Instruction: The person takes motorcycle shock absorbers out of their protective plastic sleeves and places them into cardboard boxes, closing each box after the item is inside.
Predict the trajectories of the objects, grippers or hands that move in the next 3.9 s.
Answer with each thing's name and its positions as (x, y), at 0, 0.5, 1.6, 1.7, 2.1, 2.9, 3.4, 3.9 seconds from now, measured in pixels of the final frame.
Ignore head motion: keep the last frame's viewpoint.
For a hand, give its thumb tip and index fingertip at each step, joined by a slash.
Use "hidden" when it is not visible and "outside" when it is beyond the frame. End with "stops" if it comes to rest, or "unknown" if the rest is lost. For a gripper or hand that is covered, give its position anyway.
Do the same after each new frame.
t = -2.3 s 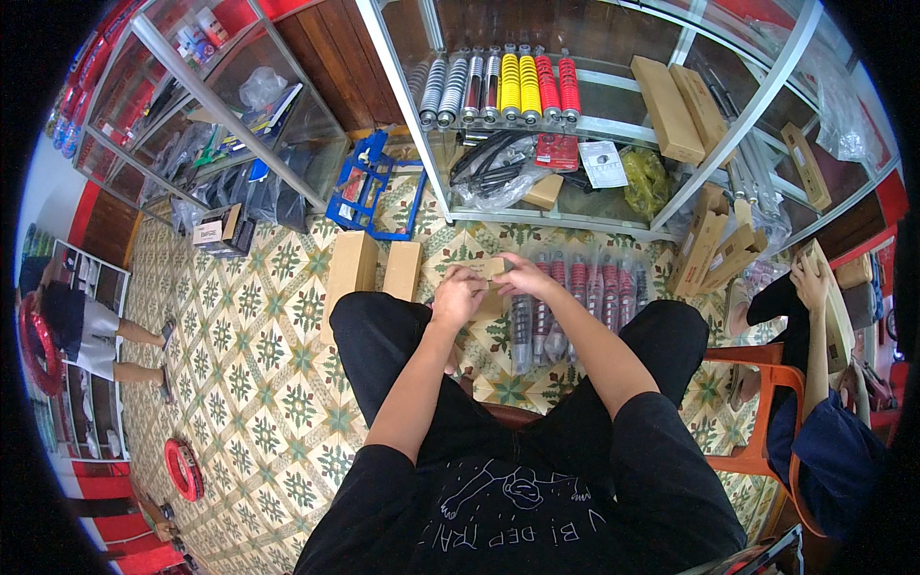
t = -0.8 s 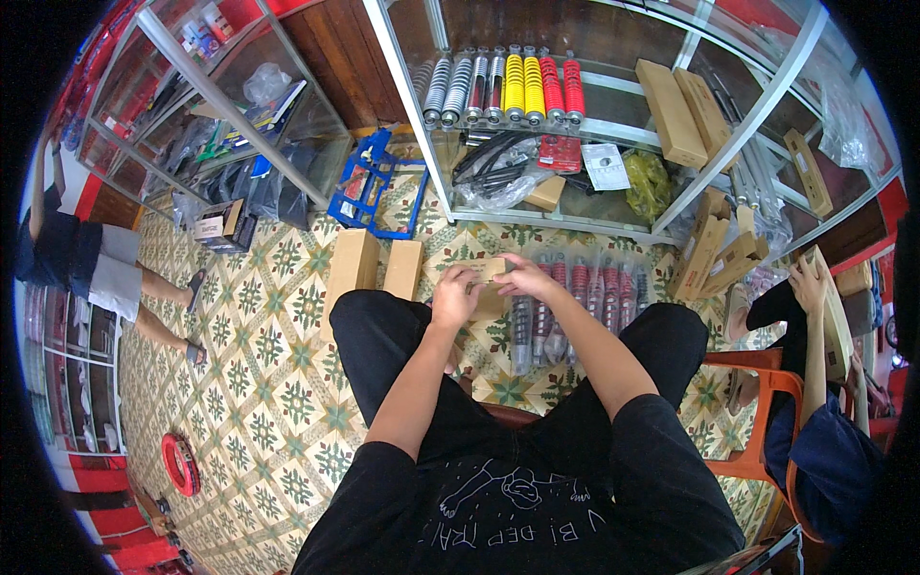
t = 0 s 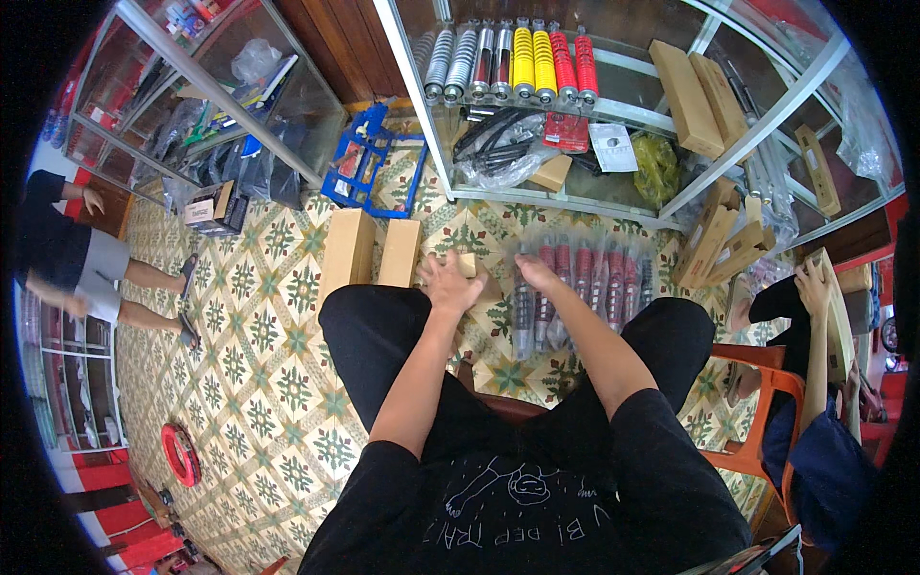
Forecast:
long brown cardboard box: (476, 277) (460, 292) (495, 309) (500, 305) (541, 263) (672, 240) (660, 139) (629, 153)
left hand: (475, 283)/(445, 256) (450, 290)/(429, 265) (542, 340)/(546, 308) (548, 347)/(552, 319) (550, 349)/(573, 316) (714, 369)/(747, 336) unknown
right hand: (501, 260)/(506, 257) (494, 276)/(487, 283) (481, 301)/(471, 311) (484, 292)/(473, 302) (539, 214)/(519, 224) (650, 156)/(613, 147) (609, 169)/(592, 181) (570, 190)/(554, 205)

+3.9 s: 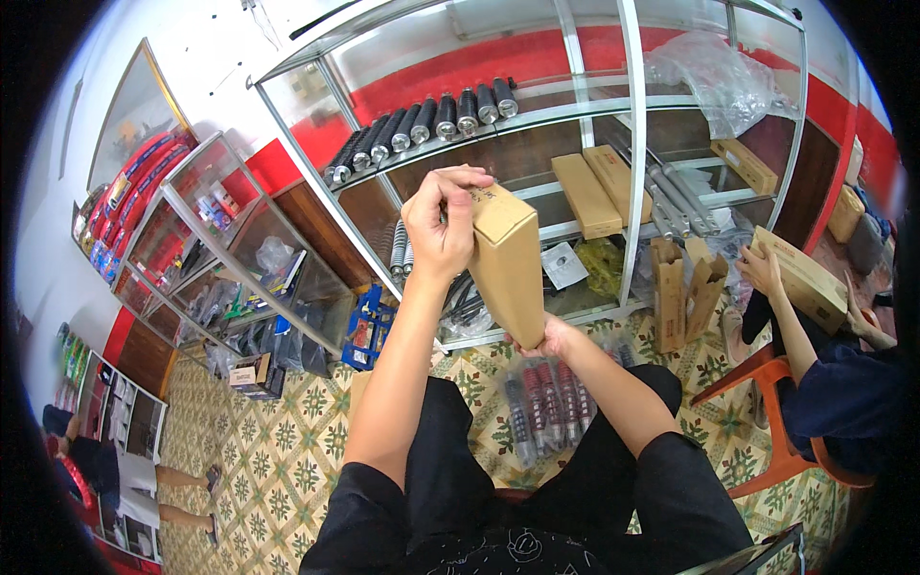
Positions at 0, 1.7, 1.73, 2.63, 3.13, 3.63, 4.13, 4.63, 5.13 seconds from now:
long brown cardboard box: (509, 266) (508, 279) (509, 279) (502, 287) (542, 264) (558, 250) (587, 232) (598, 209) (585, 185)
left hand: (457, 183)/(468, 197) (501, 247)/(498, 222) (501, 246)/(501, 219) (433, 277)/(421, 268) (477, 284)/(475, 280) (516, 271)/(506, 277) (588, 291)/(559, 275) (612, 260)/(585, 229) (605, 227)/(577, 200)
right hand: (516, 308)/(509, 324) (498, 329)/(492, 344) (497, 329)/(492, 345) (590, 246)/(587, 258) (616, 216)/(612, 214) (584, 224)/(612, 214) (587, 241)/(607, 226) (608, 245)/(631, 232) (625, 237)/(642, 221)

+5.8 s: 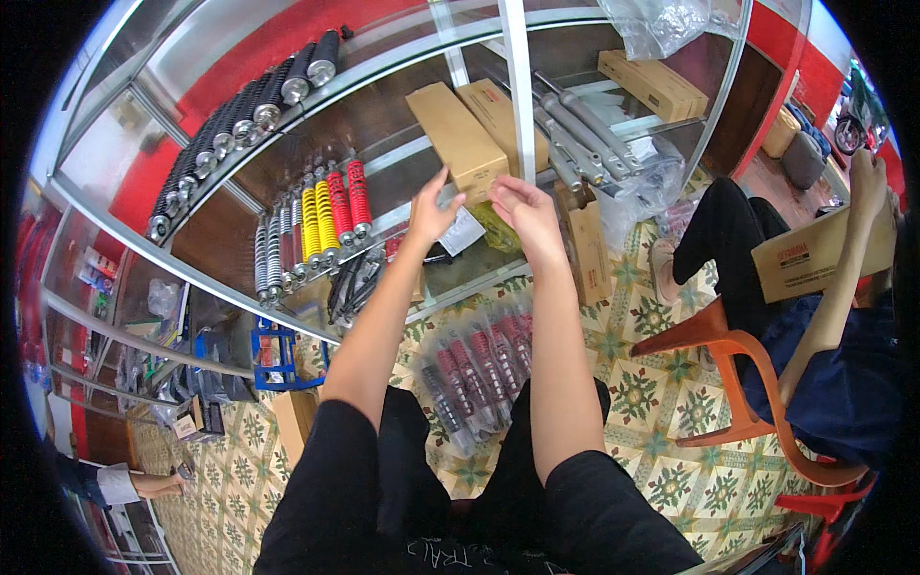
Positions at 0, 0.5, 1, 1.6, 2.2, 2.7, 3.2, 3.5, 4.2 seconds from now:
long brown cardboard box: (338, 421) (338, 421) (338, 421) (342, 426) (284, 367) (370, 373) (384, 400) (391, 411) (389, 413)
left hand: (463, 197)/(444, 167) (312, 366)/(312, 368) (375, 454)/(343, 457) (385, 462)/(367, 462) (298, 423)/(249, 403) (363, 367)/(347, 333) (379, 394)/(370, 368) (390, 409)/(377, 380) (394, 411)/(381, 378)
right hand: (497, 192)/(498, 176) (366, 292)/(375, 301) (342, 394)/(343, 391) (340, 402)/(340, 399) (304, 385)/(308, 319) (385, 388)/(397, 352) (403, 404)/(408, 374) (406, 417)/(413, 390) (401, 417)/(406, 392)

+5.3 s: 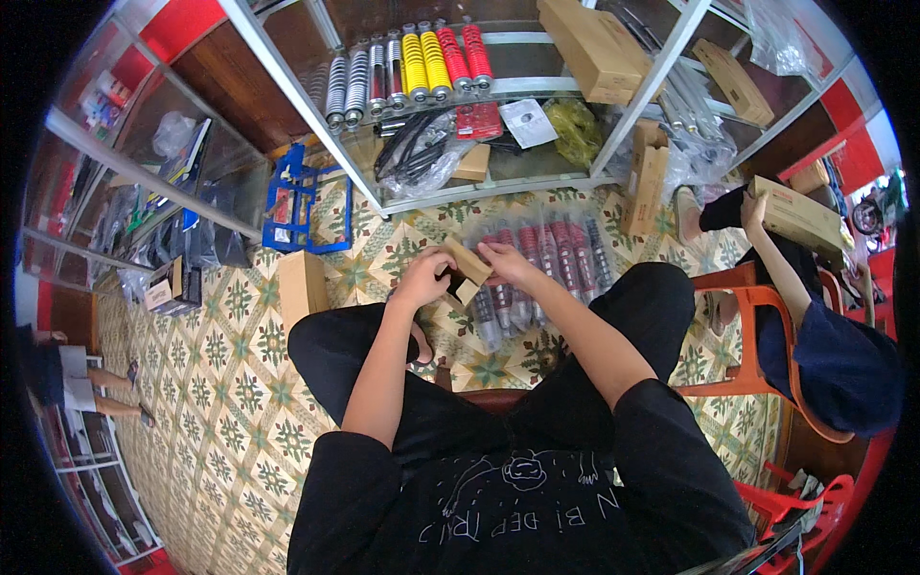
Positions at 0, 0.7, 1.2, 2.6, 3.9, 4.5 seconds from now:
long brown cardboard box: (463, 275) (456, 279) (448, 282) (431, 285) (452, 297) (446, 306)
black shock absorber in plastic sleeve: (486, 313) (486, 313) (486, 313) (480, 302) (470, 211) (428, 248)
left hand: (446, 275)/(450, 265) (433, 272)/(445, 260) (444, 308)/(439, 256) (435, 306)/(409, 278) (451, 308)/(430, 263) (443, 312)/(420, 269)
right hand: (480, 241)/(475, 251) (470, 279)/(480, 242) (494, 274)/(488, 242) (475, 314)/(485, 302) (441, 218)/(447, 202) (413, 270)/(418, 245)

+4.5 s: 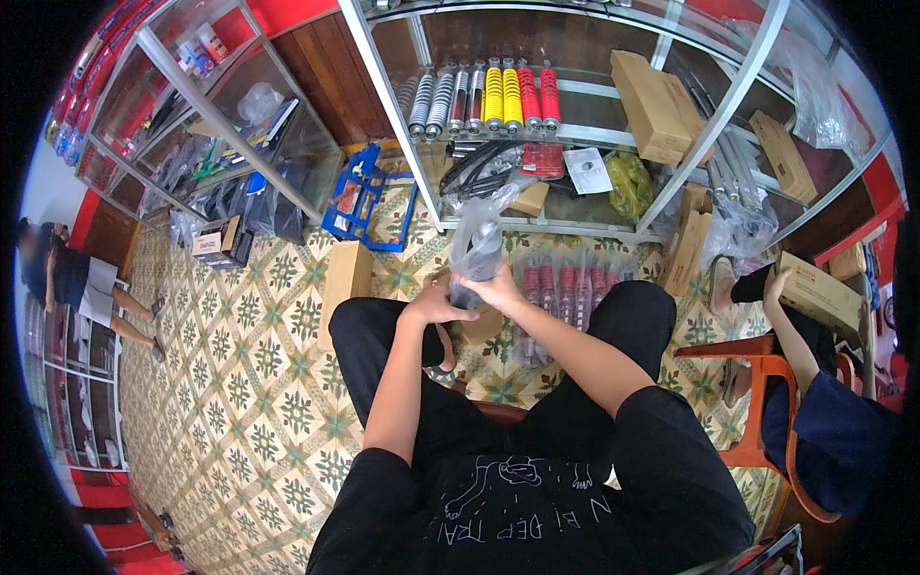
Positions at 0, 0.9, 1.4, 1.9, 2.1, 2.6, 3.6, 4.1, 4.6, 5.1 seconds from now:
black shock absorber in plastic sleeve: (476, 256) (462, 282) (463, 285) (468, 292) (468, 296) (469, 300) (462, 302) (461, 302) (465, 300) (471, 309)
left hand: (475, 323)/(462, 281) (463, 278)/(452, 265) (464, 280)/(453, 276) (465, 294)/(459, 290) (464, 302)/(459, 295) (463, 304)/(462, 296) (456, 311)/(458, 305) (458, 309)/(460, 304) (459, 304)/(458, 300) (464, 314)/(465, 310)
right hand: (457, 277)/(466, 257) (452, 306)/(463, 280) (467, 316)/(469, 271) (470, 316)/(472, 281) (469, 314)/(468, 286) (475, 306)/(468, 293) (467, 308)/(462, 299) (467, 309)/(469, 300) (472, 310)/(466, 294) (475, 312)/(469, 307)

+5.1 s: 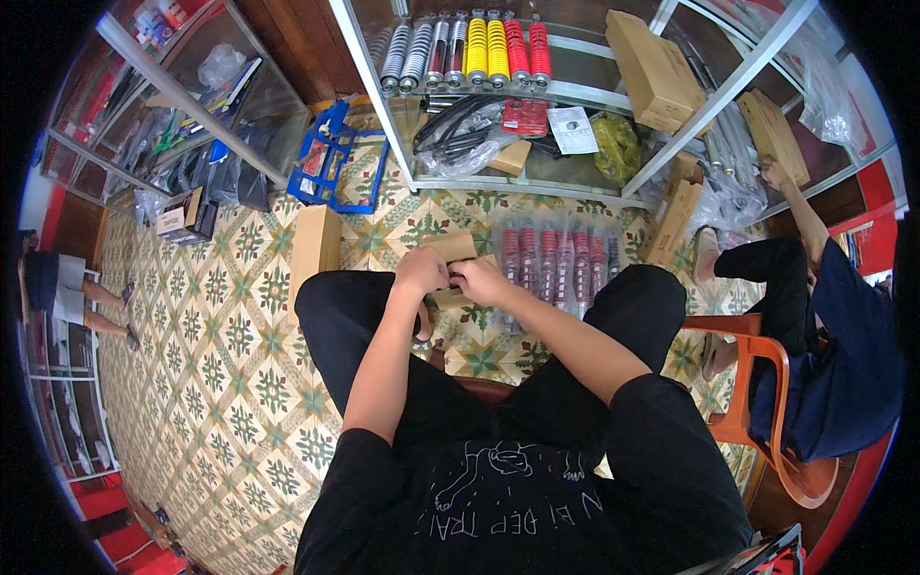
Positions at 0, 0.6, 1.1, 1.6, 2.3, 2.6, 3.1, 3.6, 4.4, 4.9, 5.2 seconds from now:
long brown cardboard box: (451, 276) (457, 277) (456, 275) (456, 274) (463, 266) (470, 269) (454, 285) stops
black shock absorber in plastic sleeve: (450, 276) (444, 278) (439, 278) (429, 274) (446, 264) (458, 267) hidden hidden hidden hidden hidden
black shock absorber in plastic sleeve: (612, 256) (612, 256) (612, 256) (620, 255) (673, 246) (677, 125) (493, 182) (492, 188) (485, 194) (451, 208) (462, 210)
left hand: (443, 281)/(443, 277) (446, 284)/(449, 258) (432, 288)/(435, 261) (422, 284)/(421, 259) (442, 267)/(447, 255) (458, 275)/(461, 262) (457, 276)/(458, 263) (446, 271)/(450, 254) (444, 271)/(438, 260) (447, 280)/(443, 265) (451, 286)/(444, 266)
right hand: (455, 279)/(449, 274) (531, 268)/(513, 223) (622, 272)/(634, 266) (602, 293)/(614, 286) (671, 295)/(671, 284) (683, 178)/(692, 166) (477, 196)/(492, 178) (465, 205)/(473, 200) (455, 213)/(468, 210) (436, 242)/(448, 229) (440, 241)/(452, 230)

